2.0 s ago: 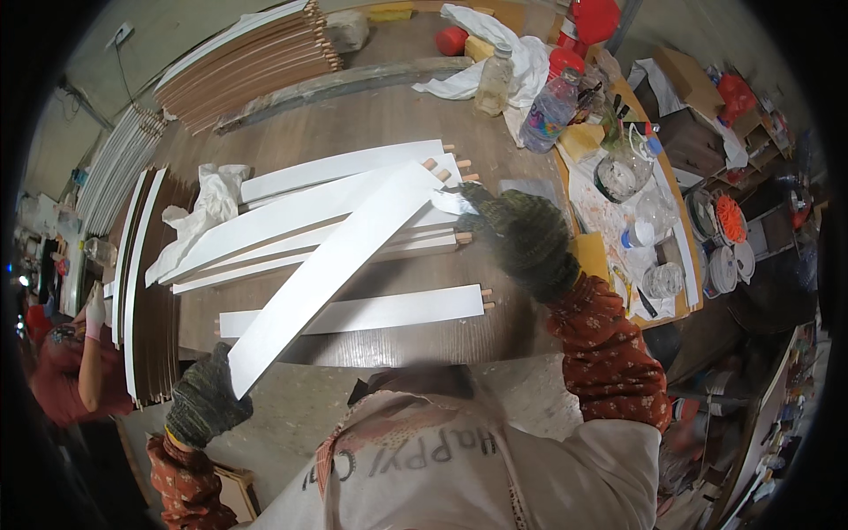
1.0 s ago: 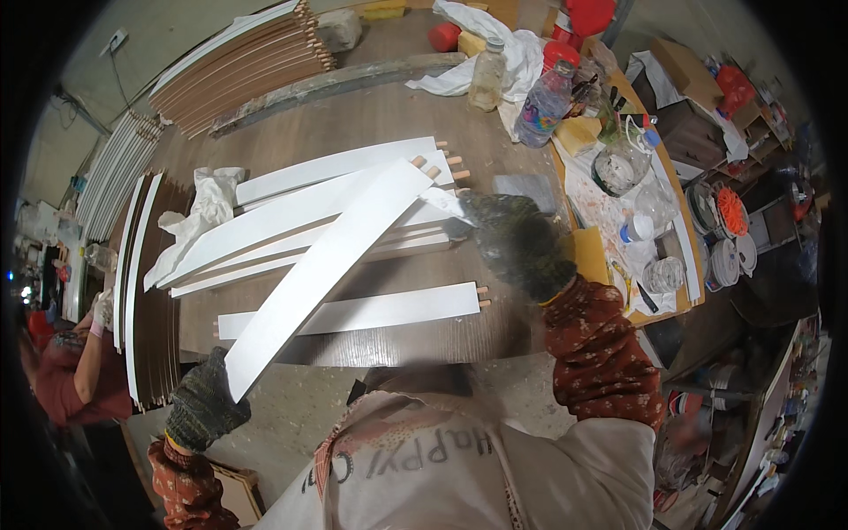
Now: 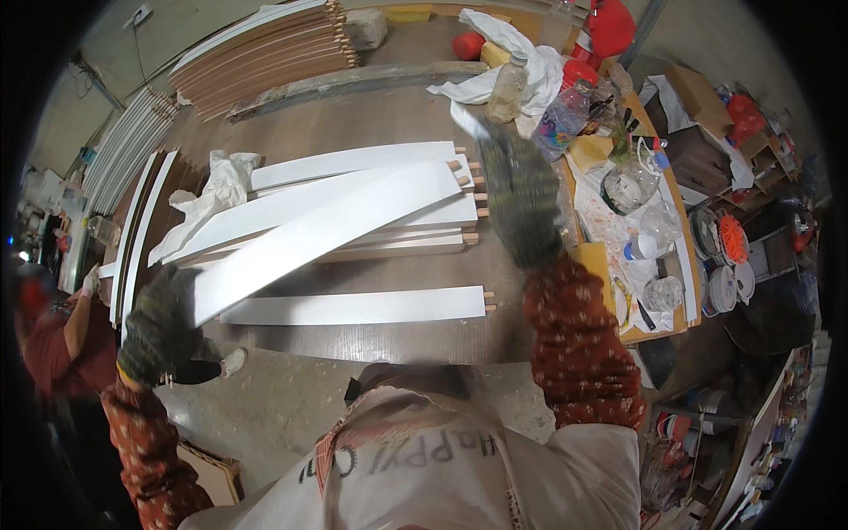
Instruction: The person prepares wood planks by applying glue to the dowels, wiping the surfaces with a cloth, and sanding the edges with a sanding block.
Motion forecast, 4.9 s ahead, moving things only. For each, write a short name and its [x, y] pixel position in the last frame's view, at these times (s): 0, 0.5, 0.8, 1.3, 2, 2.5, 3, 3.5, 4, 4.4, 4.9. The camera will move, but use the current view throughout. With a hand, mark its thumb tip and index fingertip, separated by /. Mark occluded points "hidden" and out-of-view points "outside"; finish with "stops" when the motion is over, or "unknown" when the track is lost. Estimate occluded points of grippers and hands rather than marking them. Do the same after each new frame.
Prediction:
white plank with dowels: [322, 228] [324, 205] [317, 199] [385, 185] stops
silver scraper blade: [468, 122] [479, 110] [477, 147] [472, 213] [481, 234] [513, 225] [515, 258] [502, 281] [523, 276] [501, 291] [490, 285]
yellow sandpaper sheet: [594, 269] [594, 269] [594, 269] [594, 269] [594, 269] [594, 269] [594, 269] [594, 269] [600, 277] [594, 271] [583, 181]
left hand: [187, 326]/[187, 273] [205, 270]/[214, 211] [272, 239]/[282, 163] [412, 229]/[405, 155] [406, 228]/[401, 156] [405, 226]/[404, 155] [397, 217]/[408, 158] [482, 349]/[502, 334] [534, 315]/[535, 307] [508, 326]/[510, 310] [489, 332]/[486, 321]
right hand: [477, 159]/[478, 133] [476, 154]/[486, 128] [486, 150]/[498, 124] [489, 242]/[494, 206] [494, 265]/[494, 220] [525, 250]/[521, 236] [546, 278]/[511, 280] [499, 331]/[524, 300] [576, 316]/[622, 271] [577, 304]/[615, 255] [584, 219]/[604, 194]

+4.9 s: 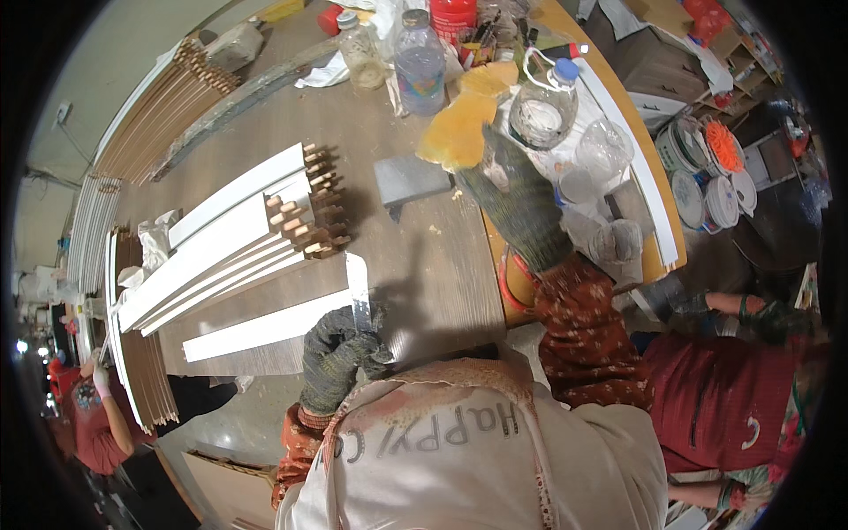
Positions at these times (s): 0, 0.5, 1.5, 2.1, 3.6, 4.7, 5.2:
silver scraper blade: [358, 288] [390, 269] [405, 267] [542, 245] [547, 279] [552, 271] [551, 270]
scissors with red and yellow handles: [511, 278] [524, 256] [475, 243] [470, 225] stops
black blade strip: [595, 272] [595, 272] [595, 272] [573, 258] hidden hidden hidden
left hand: [364, 338]/[363, 326] [382, 327]/[393, 302] [397, 321]/[412, 305] [527, 276]/[536, 269] [551, 310]/[559, 288] [532, 322]/[550, 300] [555, 292]/[547, 296]
right hand: [467, 176]/[491, 137] [535, 303]/[544, 282] [485, 288]/[500, 258] [582, 273]/[583, 248] [550, 295]/[556, 280] [542, 301]/[554, 282] [550, 320]/[555, 307]

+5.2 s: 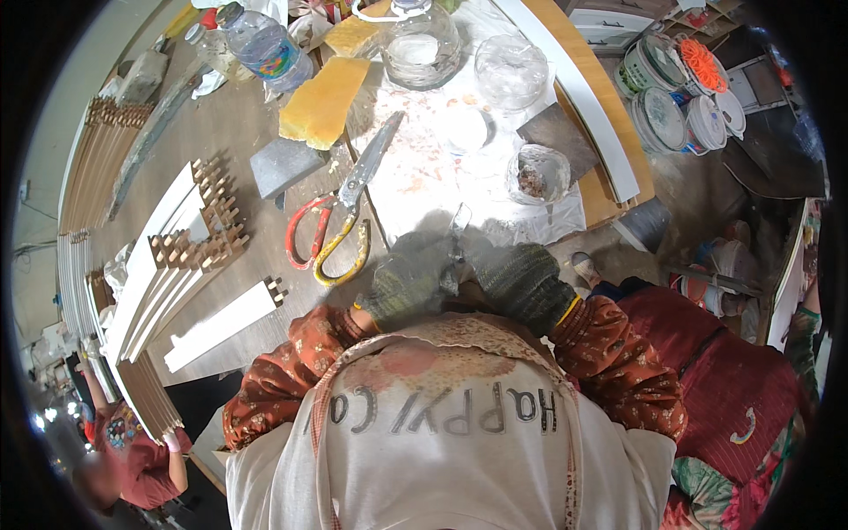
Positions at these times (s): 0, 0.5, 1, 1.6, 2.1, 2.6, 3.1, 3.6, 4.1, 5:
silver scraper blade: [458, 228] [460, 230] [459, 236] [460, 238] [467, 235] [463, 235] hidden hidden hidden [445, 265]
left hand: [462, 254]/[460, 257] [448, 278]/[460, 257] [458, 267]/[463, 264] [442, 274]/[460, 252] [446, 288]/[459, 269] [441, 276]/[455, 258] [427, 280]/[443, 259] [428, 170]/[436, 146] [425, 144]/[433, 123] [437, 276]/[447, 259]
right hand: [471, 282]/[480, 265] [473, 268]/[479, 252] [466, 266]/[474, 238] [477, 276]/[481, 254] [471, 272]/[479, 236] [472, 283]/[481, 266] [483, 270]/[482, 242] [423, 66]/[433, 38] [399, 2]/outside [493, 266]/[505, 244]

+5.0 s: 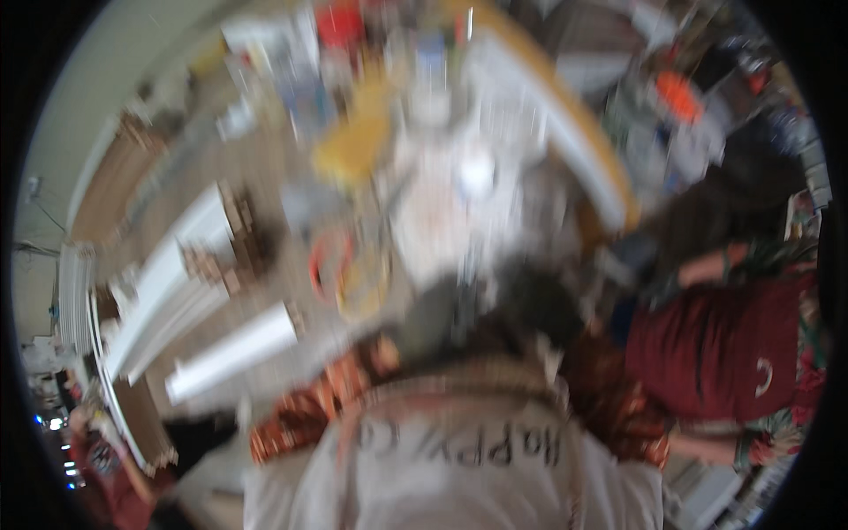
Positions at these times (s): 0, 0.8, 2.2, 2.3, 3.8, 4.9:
silver scraper blade: [464, 285] [481, 256] [480, 265] [480, 264] [478, 262] [478, 254]
left hand: [457, 296]/[466, 280] [472, 297]/[484, 283] [463, 324]/[466, 282] [463, 324]/[466, 283] [463, 292]/[471, 285] [459, 273]/[473, 281]
right hand: [513, 281]/[521, 260] [496, 286]/[500, 270] [485, 295]/[511, 273] [485, 297]/[511, 274] [491, 287]/[482, 273] [491, 270]/[513, 249]

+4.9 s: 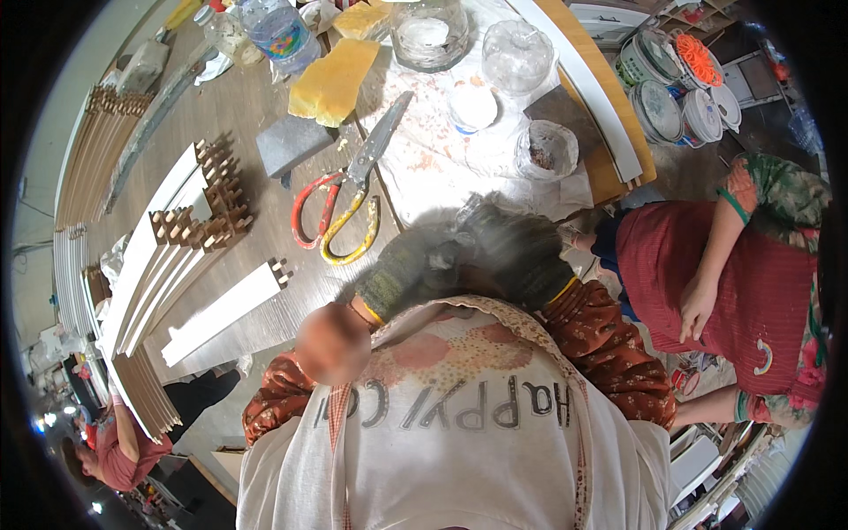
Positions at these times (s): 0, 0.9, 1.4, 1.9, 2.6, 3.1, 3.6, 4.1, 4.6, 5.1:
silver scraper blade: [466, 213] [478, 221] [466, 233] [472, 230] [475, 227] [478, 214] [481, 224] stops
left hand: [447, 233]/[461, 241] [452, 271]/[458, 250] [456, 244]/[460, 251] [472, 242]/[469, 240] [473, 233]/[476, 234] [478, 244]/[469, 227] [478, 249]/[474, 221] [469, 252]/[470, 226] [470, 245]/[475, 235] [480, 274]/[475, 249]
right hand: [483, 228]/[506, 208] [487, 234]/[499, 222] [472, 262]/[474, 251] [474, 274]/[470, 268] [486, 264]/[490, 258] [479, 256]/[491, 216] [481, 256]/[497, 234] [487, 256]/[503, 232] [473, 266]/[485, 238] [475, 268]/[487, 246]

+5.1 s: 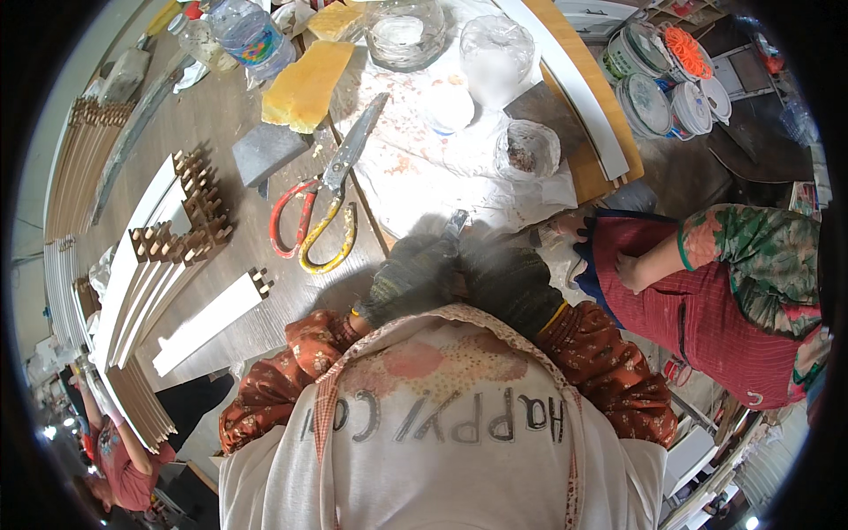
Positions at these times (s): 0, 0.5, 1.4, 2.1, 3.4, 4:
silver scraper blade: [456, 227] [432, 255] [472, 160] [499, 118] [383, 167] [398, 153]
small cup of white paste: [448, 109] [448, 109] [448, 109] [452, 107] [379, 173] [395, 174]
left hand: [462, 278]/[457, 252] [404, 279]/[417, 252] [432, 287]/[428, 265] [471, 122]/[452, 87] [423, 187]/[361, 122] [430, 181]/[394, 126]
right hand: [458, 272]/[470, 249] [465, 259]/[470, 230] [485, 218]/[475, 194] [537, 141]/[533, 121] [433, 181]/[425, 171] [453, 164]/[421, 143]

